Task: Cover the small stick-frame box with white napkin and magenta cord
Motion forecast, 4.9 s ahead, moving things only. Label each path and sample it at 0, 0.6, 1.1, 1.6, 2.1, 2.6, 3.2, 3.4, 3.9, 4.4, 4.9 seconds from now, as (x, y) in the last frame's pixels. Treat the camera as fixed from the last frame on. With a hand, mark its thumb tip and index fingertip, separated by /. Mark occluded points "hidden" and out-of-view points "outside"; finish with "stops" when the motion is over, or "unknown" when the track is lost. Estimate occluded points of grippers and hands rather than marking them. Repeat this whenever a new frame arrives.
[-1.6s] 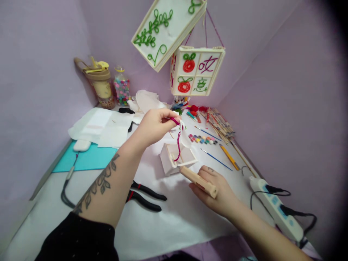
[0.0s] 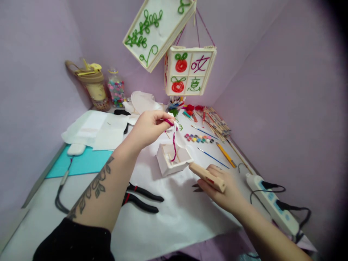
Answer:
beige hot glue gun: (208, 178) (206, 178) (208, 177) (210, 175) (211, 176) (212, 175) (213, 175) (213, 174) (214, 175) (220, 181) (215, 164)
magenta cord: (174, 138) (174, 138) (174, 138) (174, 138) (174, 137) (174, 138) (174, 138) (174, 138) (175, 138) (178, 149) (181, 144)
right hand: (200, 178)/(208, 185) (198, 178)/(206, 186) (200, 177)/(208, 185) (202, 176)/(211, 184) (203, 176)/(212, 184) (204, 175)/(212, 183) (205, 175)/(213, 183) (205, 175)/(214, 183) (206, 176)/(214, 184) (211, 182)/(215, 188) (213, 170)/(212, 161)

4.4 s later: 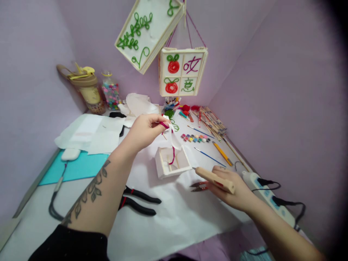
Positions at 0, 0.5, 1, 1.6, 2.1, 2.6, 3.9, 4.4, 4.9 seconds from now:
beige hot glue gun: (215, 181) (212, 163) (195, 165) stops
white napkin: (173, 137) (177, 136) (178, 136) (178, 131) (183, 127) (176, 136) hidden (180, 147) (178, 148)
magenta cord: (173, 150) (175, 145) (176, 141) (172, 129) (169, 127) (190, 104) hidden (229, 156) (226, 157)
left hand: (171, 125)/(171, 126) (173, 125)/(172, 125) (174, 125)/(174, 126) (176, 125)/(177, 126) (173, 122)/(175, 121) (203, 71)/(203, 85) unknown
right hand: (207, 181)/(211, 188) (209, 169)/(208, 160) (201, 155)/(198, 143) (180, 130)/(179, 125) (190, 128)/(196, 125) (188, 130)/(180, 130) (178, 141)/(179, 140) (186, 142)/(183, 144) (188, 146)/(187, 145)

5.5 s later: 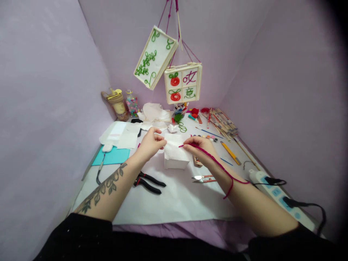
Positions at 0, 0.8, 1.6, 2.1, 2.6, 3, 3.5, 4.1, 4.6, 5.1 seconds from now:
magenta cord: (212, 157) (208, 162) (202, 162) (200, 158) (198, 156) (198, 156) (199, 157) stops
left hand: (166, 143)/(161, 134) (166, 144)/(162, 135) (163, 144)/(161, 136) (162, 137)/(162, 134) (166, 137)/(165, 142) (166, 140)/(164, 142) (161, 136)/(163, 138) (168, 157)/(165, 163) stops

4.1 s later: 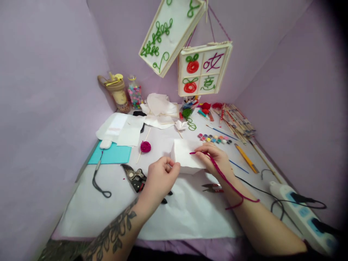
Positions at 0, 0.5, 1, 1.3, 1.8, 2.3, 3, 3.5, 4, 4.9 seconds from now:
left hand: (178, 164)/(174, 170) (175, 166)/(173, 171) (176, 165)/(173, 171) (175, 166)/(172, 171) (176, 143)/(171, 150) (173, 145)/(171, 149) (173, 148)/(170, 151) (176, 140)/(173, 139) (171, 141)/(169, 147) (174, 150)/(173, 142)

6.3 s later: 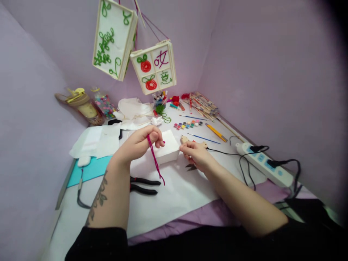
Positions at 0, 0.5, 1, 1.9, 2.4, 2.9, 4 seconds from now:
magenta cord: (154, 156) (162, 156) (142, 146) stops
left hand: (161, 133)/(161, 143) (169, 155)/(167, 155) (117, 146)/(98, 139) (154, 157)/(153, 162) (154, 156)/(152, 160) (153, 155)/(153, 160) (155, 156)/(155, 161)
right hand: (178, 147)/(183, 151) (180, 148)/(184, 151) (181, 148)/(184, 149) (178, 150)/(182, 152) (177, 150)/(175, 151) (176, 150)/(175, 153) (160, 153)/(159, 154)

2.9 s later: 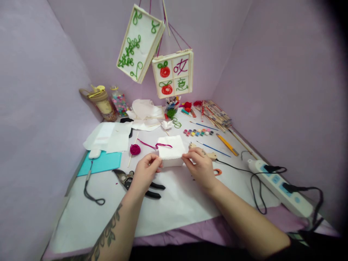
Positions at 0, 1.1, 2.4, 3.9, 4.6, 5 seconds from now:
left hand: (161, 157)/(160, 162) (163, 159)/(163, 164) (165, 159)/(164, 164) (162, 153)/(168, 151) (163, 153)/(169, 152) (165, 155)/(170, 146)
right hand: (185, 157)/(184, 159) (169, 157)/(168, 158) (169, 159)/(165, 158) (170, 159)/(164, 157) (167, 157)/(166, 159) (167, 159)/(166, 161)

